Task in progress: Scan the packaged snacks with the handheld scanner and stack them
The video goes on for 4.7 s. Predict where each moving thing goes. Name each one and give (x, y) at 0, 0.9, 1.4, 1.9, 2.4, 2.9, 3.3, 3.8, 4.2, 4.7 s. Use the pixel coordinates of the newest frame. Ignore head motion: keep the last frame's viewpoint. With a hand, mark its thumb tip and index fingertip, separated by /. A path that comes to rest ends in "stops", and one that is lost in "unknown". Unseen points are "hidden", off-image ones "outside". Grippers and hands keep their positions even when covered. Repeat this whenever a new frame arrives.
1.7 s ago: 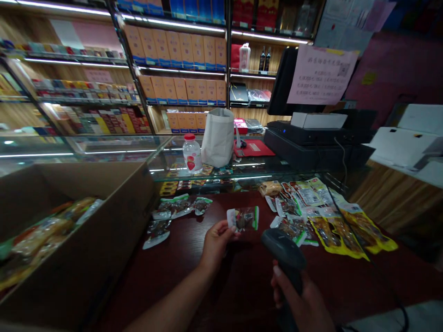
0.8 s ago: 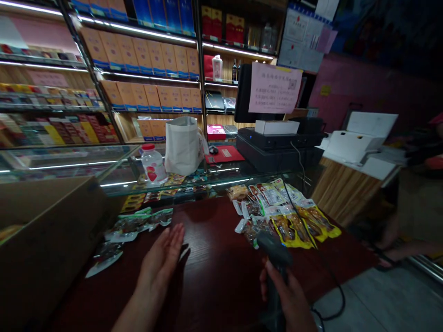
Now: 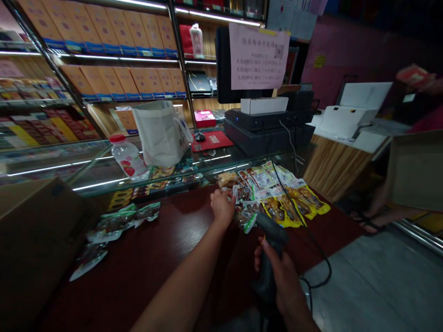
dark gray handheld barcode scanner: (271, 246) (241, 246) (224, 253) (226, 254) (239, 256) (243, 255) (248, 254) (275, 245) (265, 237) (214, 214)
small green-and-white snack packet: (239, 195) (190, 216) (192, 220) (193, 219) (159, 215) (99, 237) (106, 229) (106, 229) (106, 229) hidden
small green-and-white snack packet: (244, 218) (244, 218) (244, 218) (244, 218) (244, 218) (244, 218) (244, 218) (244, 218) (217, 217) (176, 206)
left hand: (234, 197)/(233, 200) (181, 228)/(172, 230) (181, 228)/(174, 231) (181, 230)/(174, 232) (159, 229)/(153, 230) (118, 240)/(106, 241) (105, 248)/(107, 240) (233, 217)/(226, 215) (208, 218)/(203, 221) (174, 214)/(172, 213)
right hand: (264, 240)/(259, 241) (230, 252)/(232, 261) (211, 260)/(217, 272) (212, 262)/(217, 271) (227, 262)/(230, 260) (236, 257)/(235, 257) (243, 254)/(240, 255) (272, 240)/(266, 238) (261, 231)/(256, 232) (205, 214)/(209, 215)

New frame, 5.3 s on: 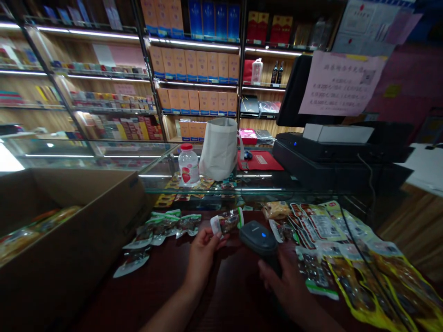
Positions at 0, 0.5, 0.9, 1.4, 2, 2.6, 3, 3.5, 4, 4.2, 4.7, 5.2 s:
dark gray handheld barcode scanner: (264, 248) (268, 251) (268, 252) (273, 246) (327, 217) (312, 225) (281, 236) (273, 242) (274, 244) (277, 242) (291, 232) (316, 228)
small green-and-white snack packet: (227, 222) (228, 223) (221, 222) (150, 227) (170, 224) (170, 224) (170, 224) hidden hidden hidden hidden hidden
small green-and-white snack packet: (282, 231) (282, 231) (282, 231) (282, 231) (282, 231) (269, 235) (242, 227) (233, 219) (232, 221) (223, 219) (167, 231) (179, 232)
left hand: (224, 233)/(219, 234) (224, 233)/(219, 234) (215, 231)/(210, 232) (150, 236)/(150, 225) (252, 246)/(251, 241) (260, 234)/(253, 238) (236, 234)/(223, 233) (228, 228)/(218, 231) (228, 229)/(218, 231) (218, 228)/(211, 232) (172, 243)/(171, 238) (191, 262)/(191, 254)
right hand: (259, 260)/(259, 262) (262, 260)/(263, 269) (262, 263)/(261, 267) (267, 256)/(264, 252) (333, 215)/(314, 216) (305, 219)/(297, 221) (273, 240)/(271, 236) (267, 253)/(271, 259) (267, 254)/(272, 263) (270, 252)/(273, 258) (284, 235)/(281, 240) (312, 221)/(299, 222)

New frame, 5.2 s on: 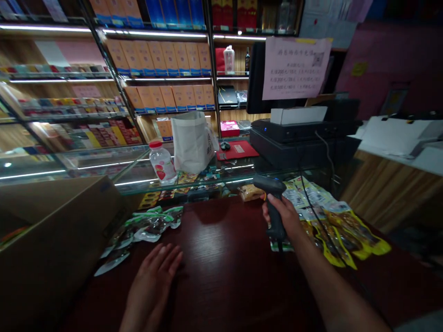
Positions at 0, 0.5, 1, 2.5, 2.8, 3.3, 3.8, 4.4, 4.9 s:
dark gray handheld barcode scanner: (273, 201) (287, 192) (279, 196) (250, 211) (245, 217) (246, 217) (258, 206) (305, 185) (328, 185)
small green-and-white snack packet: (280, 240) (279, 233) (243, 228) (214, 206) (212, 206) (214, 207) (189, 214) stops
left hand: (169, 251)/(168, 244) (277, 238)/(268, 227) (242, 231)/(232, 229) (207, 216)/(205, 219) (207, 217)/(205, 219) (207, 217)/(205, 219) (192, 224)/(190, 224) (225, 217)/(224, 215) (248, 195)/(235, 187)
right hand: (268, 196)/(262, 199) (286, 187)/(276, 191) (274, 192)/(267, 194) (243, 216)/(245, 217) (238, 224)/(244, 229) (239, 222)/(243, 226) (254, 205)/(252, 208) (307, 180)/(292, 182) (335, 177)/(318, 181)

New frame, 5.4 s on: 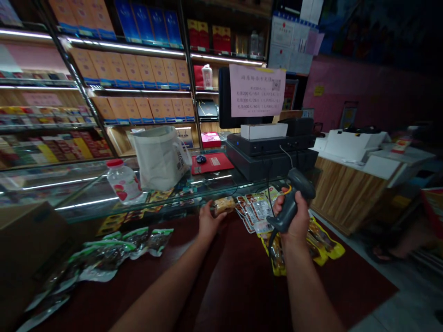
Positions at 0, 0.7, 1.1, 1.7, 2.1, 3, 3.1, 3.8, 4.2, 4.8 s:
dark gray handheld barcode scanner: (293, 198) (237, 220) (229, 229) (222, 238) (220, 240) (235, 223) (240, 219) (254, 210) (252, 212) (238, 221)
clear-wrapped golden pastry: (224, 206) (205, 237) (202, 246) (181, 234) (180, 233) (179, 241) (176, 252) (171, 259) (168, 265) (168, 265)
clear-wrapped golden pastry: hidden (217, 211) (217, 211) (217, 211) (217, 211) (217, 211) (217, 211) (223, 210) (223, 213) (213, 237)
left hand: (223, 214)/(212, 202) (203, 248)/(191, 236) (192, 249)/(193, 241) (174, 240)/(172, 232) (175, 239)/(171, 231) (175, 239)/(176, 237) (175, 243)/(175, 244) (217, 219)/(213, 212) (219, 222)/(215, 213) (212, 249)/(204, 228)
right hand: (298, 191)/(284, 191) (221, 226)/(229, 223) (213, 243)/(223, 231) (217, 245)/(224, 248) (216, 249)/(217, 242) (229, 223)/(230, 229) (235, 216)/(234, 223) (253, 203)/(246, 209) (244, 206)/(244, 215) (224, 229)/(230, 222)

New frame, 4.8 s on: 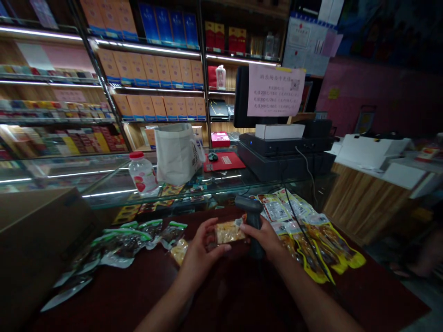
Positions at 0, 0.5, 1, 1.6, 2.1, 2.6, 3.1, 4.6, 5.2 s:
dark gray handheld barcode scanner: (253, 219) (249, 219) (238, 228) (238, 228) (253, 219) (287, 202) (310, 197) (282, 207) (248, 219)
clear-wrapped golden pastry: (230, 231) (201, 216) (198, 218) (199, 218) (159, 252) (127, 282) stops
yellow vacuum-sealed meat snack packet: (289, 252) (289, 252) (289, 252) (289, 252) (289, 252) (289, 252) (289, 252) hidden (231, 267)
left hand: (227, 243)/(218, 223) (196, 222)/(191, 215) (192, 223)/(188, 214) (194, 224)/(189, 215) (156, 242)/(160, 239) (172, 244)/(169, 237) (265, 229)/(265, 231) unknown
right hand: (239, 225)/(243, 220) (242, 222)/(242, 224) (235, 239)/(239, 242) (234, 239)/(238, 242) (248, 219)/(244, 222) (290, 195)/(276, 199) (318, 192)/(300, 193) (280, 201)/(271, 206) (235, 232)/(239, 222)

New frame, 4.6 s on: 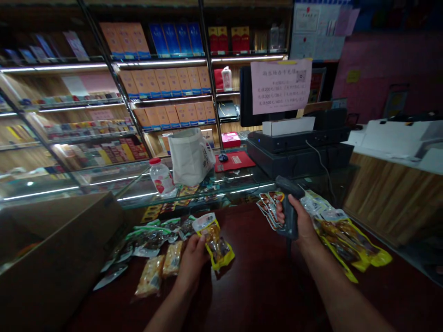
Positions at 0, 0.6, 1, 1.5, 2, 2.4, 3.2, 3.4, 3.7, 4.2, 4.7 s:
dark gray handheld barcode scanner: (290, 203) (257, 215) (261, 213) (251, 221) (249, 223) (251, 221) (303, 194) (332, 192) (370, 189) (381, 190) (363, 189)
yellow vacuum-sealed meat snack packet: hidden (242, 260) (237, 244) (218, 229) (218, 228) (218, 228) (207, 232) stops
right hand: (287, 197)/(279, 202) (244, 227)/(248, 218) (252, 215)/(256, 211) (244, 225)/(247, 229) (241, 228)/(245, 232) (243, 225)/(247, 231) (306, 190)/(290, 194) (342, 189)/(318, 189) (391, 193)/(359, 188) (403, 193)/(366, 188) (381, 191)/(350, 188)

